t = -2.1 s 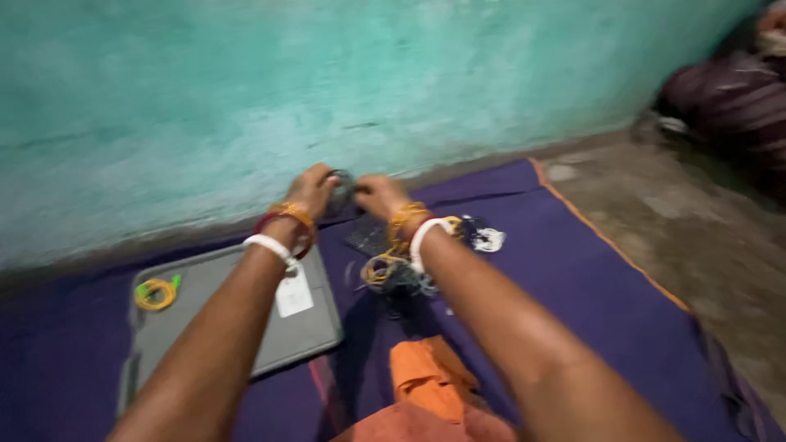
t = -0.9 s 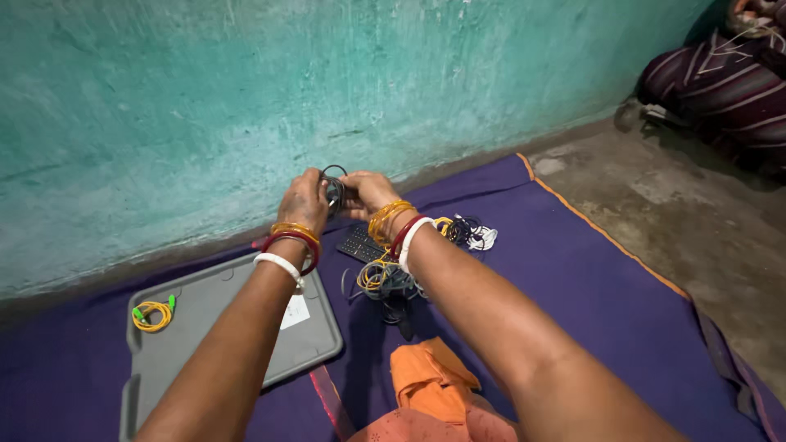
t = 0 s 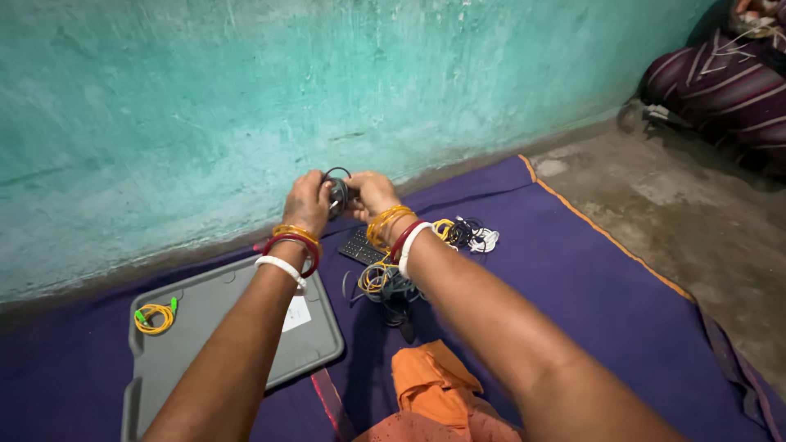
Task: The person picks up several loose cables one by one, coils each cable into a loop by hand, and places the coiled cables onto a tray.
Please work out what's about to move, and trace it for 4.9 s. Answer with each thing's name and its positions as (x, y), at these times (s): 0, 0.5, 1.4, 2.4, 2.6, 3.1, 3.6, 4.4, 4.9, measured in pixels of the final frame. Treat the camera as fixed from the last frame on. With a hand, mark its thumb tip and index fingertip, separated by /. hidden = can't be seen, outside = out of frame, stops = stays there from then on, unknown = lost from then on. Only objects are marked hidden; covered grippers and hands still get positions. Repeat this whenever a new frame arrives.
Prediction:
black power cord with two-pin plug: (336, 192) (343, 193) (333, 187) (337, 197) (329, 196) (324, 200) (331, 202) (339, 207) (359, 219)
left hand: (327, 184)/(323, 182) (333, 184)/(330, 182) (326, 181)/(318, 174) (332, 191)/(326, 174) (326, 190)/(316, 176) (314, 196)/(312, 187) (323, 196)/(321, 187) (330, 207)/(328, 193) (353, 204)/(350, 193)
right hand: (347, 175)/(344, 178) (355, 177)/(351, 177) (334, 183)/(332, 182) (349, 183)/(355, 185) (338, 202)/(354, 195) (352, 193)/(353, 197) (357, 197)/(355, 189) (342, 210)/(345, 202) (361, 213)/(361, 204)

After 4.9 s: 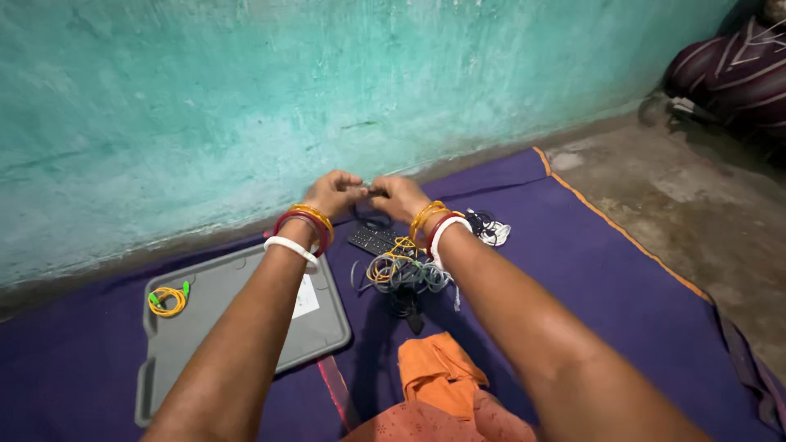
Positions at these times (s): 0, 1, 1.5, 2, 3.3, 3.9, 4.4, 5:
black power cord with two-pin plug: (368, 209) (376, 199) (373, 194) (365, 186) (356, 205) stops
left hand: (363, 193)/(360, 182) (372, 197)/(369, 199) (368, 203)/(368, 196) (363, 202)/(355, 199) (349, 192)/(354, 189) (360, 199)/(356, 204) (353, 200)/(355, 203) (349, 199)/(340, 204)
right hand: (371, 202)/(371, 194) (379, 203)/(375, 199) (388, 206)/(385, 190) (365, 199)/(367, 203) (363, 216)/(356, 209) (362, 201)/(372, 186) (362, 200)/(360, 200) (361, 192)/(360, 187)

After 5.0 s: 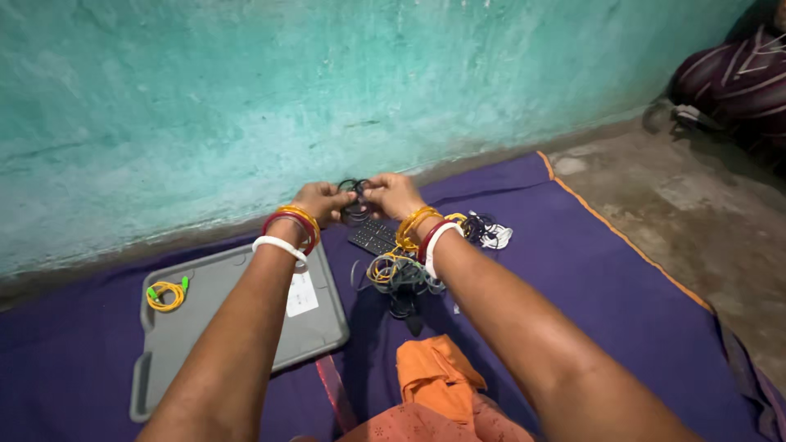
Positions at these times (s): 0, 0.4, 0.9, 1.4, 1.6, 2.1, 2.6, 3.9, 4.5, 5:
black power cord with two-pin plug: (355, 200) (334, 200) (305, 201) (262, 205) (235, 216) (167, 251) (156, 277) (150, 330) (141, 328) (140, 329)
left hand: (351, 198)/(341, 203) (328, 198)/(330, 195) (297, 198)/(295, 193) (243, 218)/(240, 203) (213, 227)/(215, 213) (137, 259)/(137, 249) (133, 295)/(122, 289) (146, 342)/(138, 336) (151, 362)/(141, 329) (160, 359)/(138, 328)
right hand: (364, 191)/(362, 186) (348, 199)/(343, 188) (306, 203)/(308, 193) (265, 209)/(265, 207) (238, 217)/(239, 218) (179, 249)/(184, 247) (168, 273)/(172, 273) (157, 330)/(165, 316) (162, 345)/(147, 321) (165, 353)/(145, 322)

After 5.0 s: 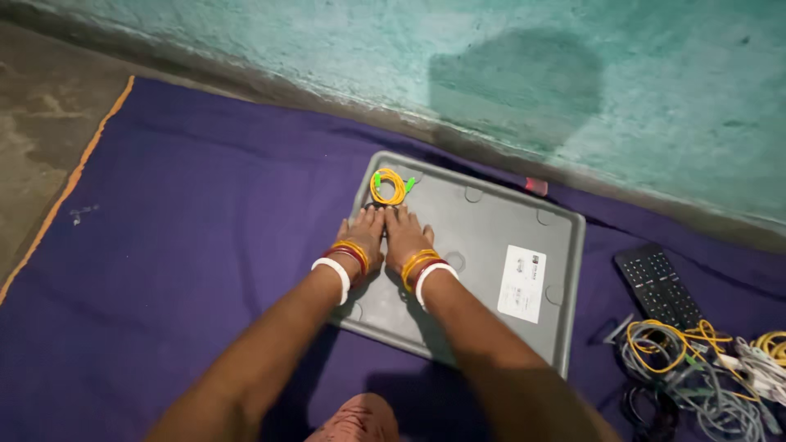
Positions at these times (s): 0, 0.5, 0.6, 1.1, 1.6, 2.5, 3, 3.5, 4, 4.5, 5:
black power cord with two-pin plug: (382, 214) (405, 253) stops
yellow cable with green connectors: (666, 344) (666, 344) (666, 344) (666, 344) (666, 344) (666, 344) (666, 344) (684, 349) (666, 349) (687, 339) (690, 344)
left hand: (381, 255)/(380, 209) (389, 260)/(387, 207) (394, 264)/(391, 210) (441, 281)/(447, 233) (566, 327)/(583, 284) outside (735, 413)/(719, 387) (706, 383)/(697, 351) (700, 371)/(705, 357) (743, 300)/(755, 298) (773, 351)/(751, 274)
right hand: (389, 256)/(389, 210) (416, 269)/(412, 222) (424, 272)/(421, 225) (467, 292)/(468, 244) (607, 349)/(597, 299) outside outside/(778, 388) (767, 421)/(751, 383) (718, 400)/(719, 360) outside outside

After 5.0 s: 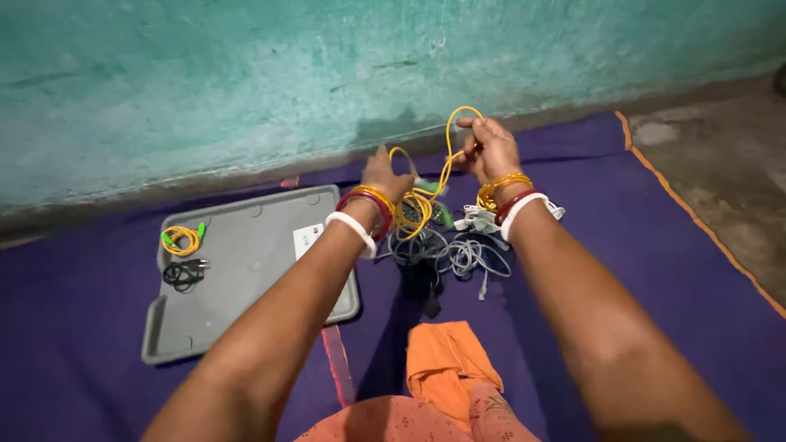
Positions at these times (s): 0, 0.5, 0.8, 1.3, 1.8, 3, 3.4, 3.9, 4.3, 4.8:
yellow cable with green connectors: (418, 206) (432, 199) (428, 209) (435, 192) (436, 178) (443, 174) (441, 176) (425, 151) (430, 156) (438, 156)
left hand: (415, 175)/(385, 143) (419, 187)/(407, 167) (405, 152)/(407, 158) (406, 121)/(411, 123) (387, 90)/(400, 95) (430, 157)/(428, 155) (440, 155)/(440, 170) (400, 126)/(401, 129) (427, 152)/(430, 146) (386, 126)/(394, 122)
right hand: (479, 120)/(463, 123) (485, 93)/(468, 100) (481, 96)/(467, 101) (420, 128)/(418, 127) (440, 156)/(429, 134) (462, 152)/(464, 146) (469, 154)/(479, 140) (470, 178)/(473, 174) (445, 159)/(455, 127) (493, 146)/(486, 147)

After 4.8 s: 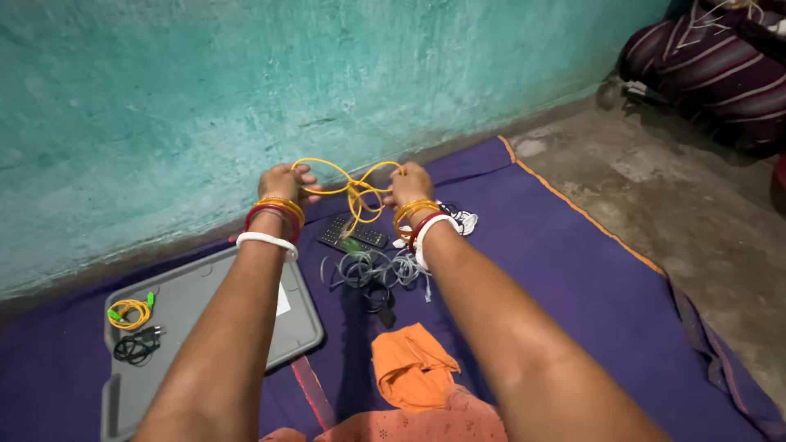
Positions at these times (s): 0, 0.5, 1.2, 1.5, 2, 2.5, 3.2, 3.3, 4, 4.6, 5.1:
yellow cable with green connectors: (356, 192) (368, 183) (363, 181) (355, 214) (354, 229) (346, 213) (377, 221) (377, 214) (346, 197) (341, 194) (339, 199)
left hand: (299, 172)/(306, 168) (320, 190)/(328, 182) (334, 190)/(340, 193) (324, 183)/(327, 184) (292, 149)/(301, 152) (300, 125)/(315, 123) (313, 171)/(303, 161) (321, 174)/(311, 165) (291, 168)/(291, 171) (301, 164)/(309, 166) (296, 159)/(305, 161)
right hand: (399, 174)/(393, 176) (398, 165)/(387, 174) (383, 154)/(391, 155) (380, 189)/(387, 176) (369, 207)/(368, 210) (351, 212)/(354, 192) (382, 178)/(375, 180) (384, 172)/(377, 177) (430, 157)/(420, 167) (363, 182)/(365, 174) (350, 177)/(343, 179)

